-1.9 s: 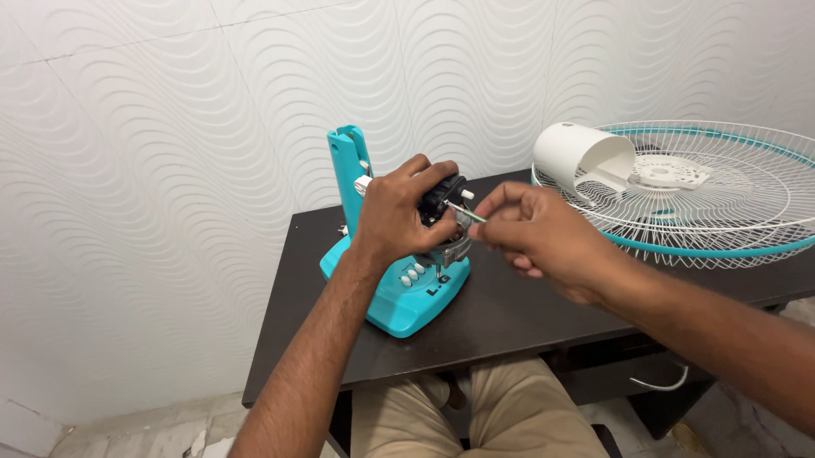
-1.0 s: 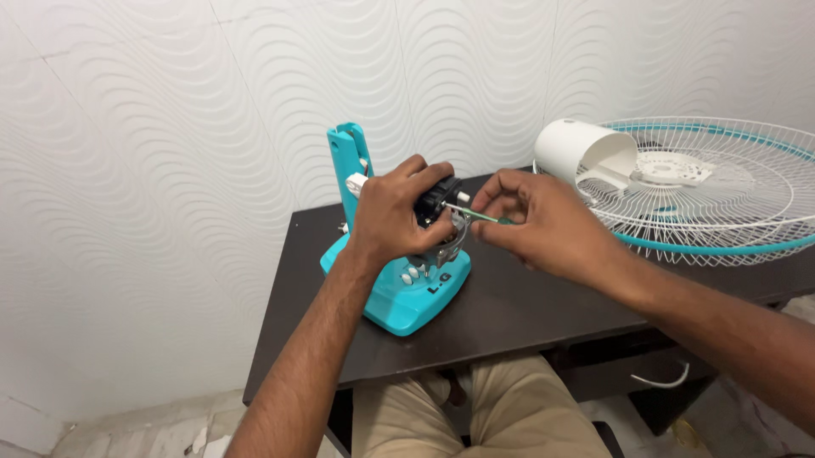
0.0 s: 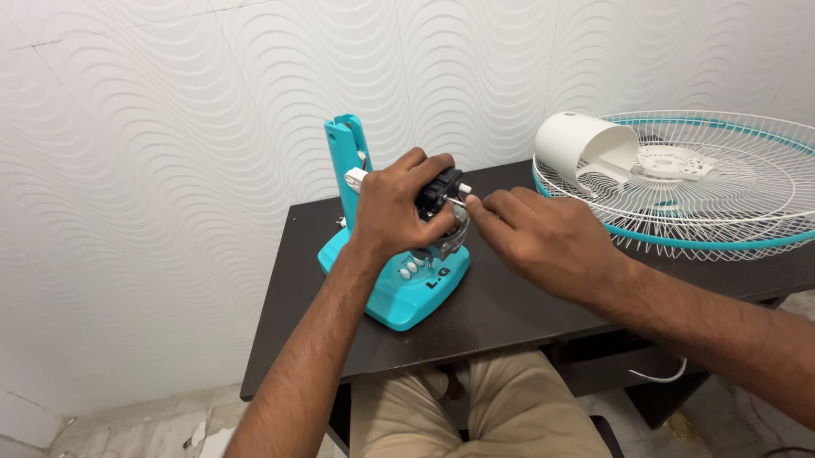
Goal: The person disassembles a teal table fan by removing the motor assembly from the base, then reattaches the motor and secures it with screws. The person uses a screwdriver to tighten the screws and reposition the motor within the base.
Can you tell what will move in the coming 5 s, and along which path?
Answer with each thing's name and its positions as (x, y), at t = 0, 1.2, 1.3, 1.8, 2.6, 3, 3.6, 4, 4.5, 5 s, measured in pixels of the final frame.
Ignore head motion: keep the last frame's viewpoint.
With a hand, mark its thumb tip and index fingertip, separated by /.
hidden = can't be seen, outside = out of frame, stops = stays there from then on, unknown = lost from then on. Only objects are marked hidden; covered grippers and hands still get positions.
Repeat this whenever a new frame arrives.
green-handled screwdriver: (462, 204) (496, 234) (473, 218) (460, 204) (459, 204) (492, 227) (529, 225) (514, 219) (514, 215) (515, 211)
right hand: (490, 228)/(474, 202) (463, 219)/(476, 215) (466, 231)/(475, 211) (477, 226)/(473, 205) (479, 223)/(466, 202) (464, 211)/(459, 227) (506, 228)/(500, 208) (491, 218)/(482, 195) (490, 211)/(485, 197) (493, 210)/(488, 194)

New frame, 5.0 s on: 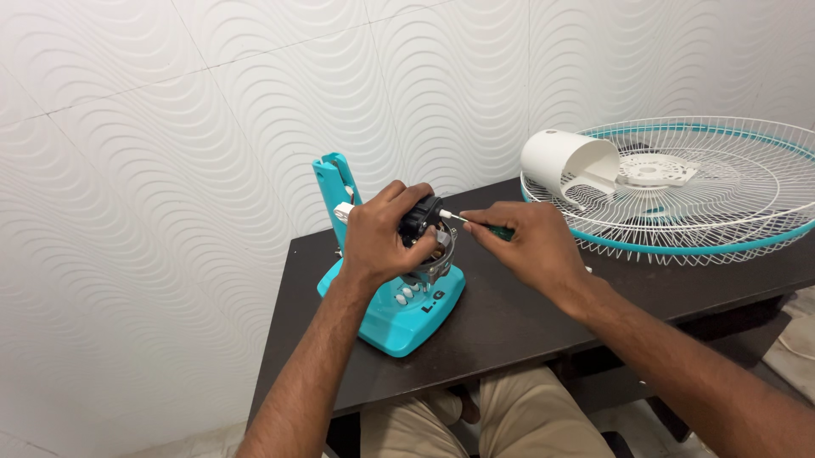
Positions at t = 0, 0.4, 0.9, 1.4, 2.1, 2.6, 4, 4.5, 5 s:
green-handled screwdriver: (492, 229) (463, 221) (486, 236) (464, 225) (493, 279) hidden (466, 295) stops
grey fan motor assembly: (425, 238) (426, 237) (424, 239) (420, 235) (424, 239) (435, 228) (276, 55) (287, 57) (292, 54)
left hand: (429, 230)/(428, 190) (431, 228)/(428, 191) (428, 229)/(427, 191) (425, 228)/(423, 189) (429, 233)/(424, 191) (433, 213)/(425, 169) (316, 159)/(283, 149) (323, 161)/(297, 143) (332, 154)/(312, 142)
right hand: (470, 230)/(465, 214) (470, 234)/(460, 216) (465, 219)/(458, 230) (460, 213)/(451, 231) (491, 280)/(491, 253) (411, 272)/(450, 171) (227, 49)/(260, 36) (237, 46)/(277, 35) (254, 50)/(278, 53)

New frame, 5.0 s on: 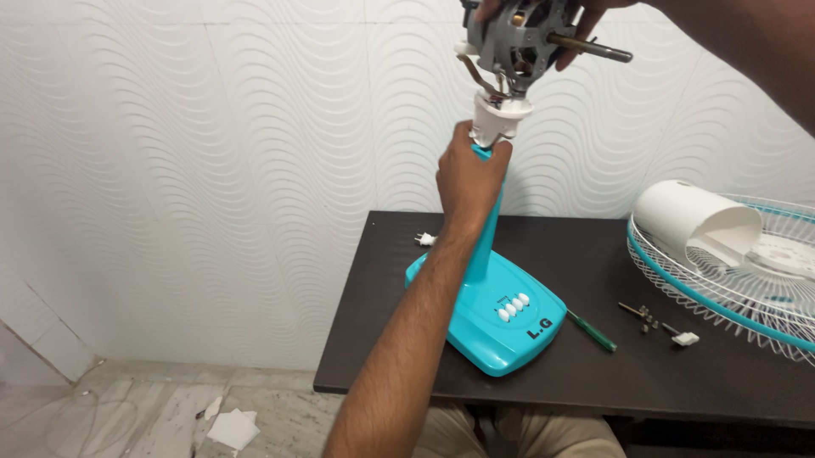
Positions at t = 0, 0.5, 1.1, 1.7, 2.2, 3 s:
grey fan motor assembly: (518, 36) (521, 56) (510, 45) (522, 58) (526, 87) (503, 81)
left hand: (503, 145)/(480, 126) (496, 173)/(470, 129) (511, 162)/(457, 131) (502, 169)/(469, 129) (512, 158)/(485, 137) (460, 107)/(502, 128)
right hand: (494, 21)/(496, 30) (493, 34)/(497, 39) (491, 49)/(496, 47) (500, 52)/(504, 50) (507, 68)/(506, 41) (473, 54)/(489, 67)

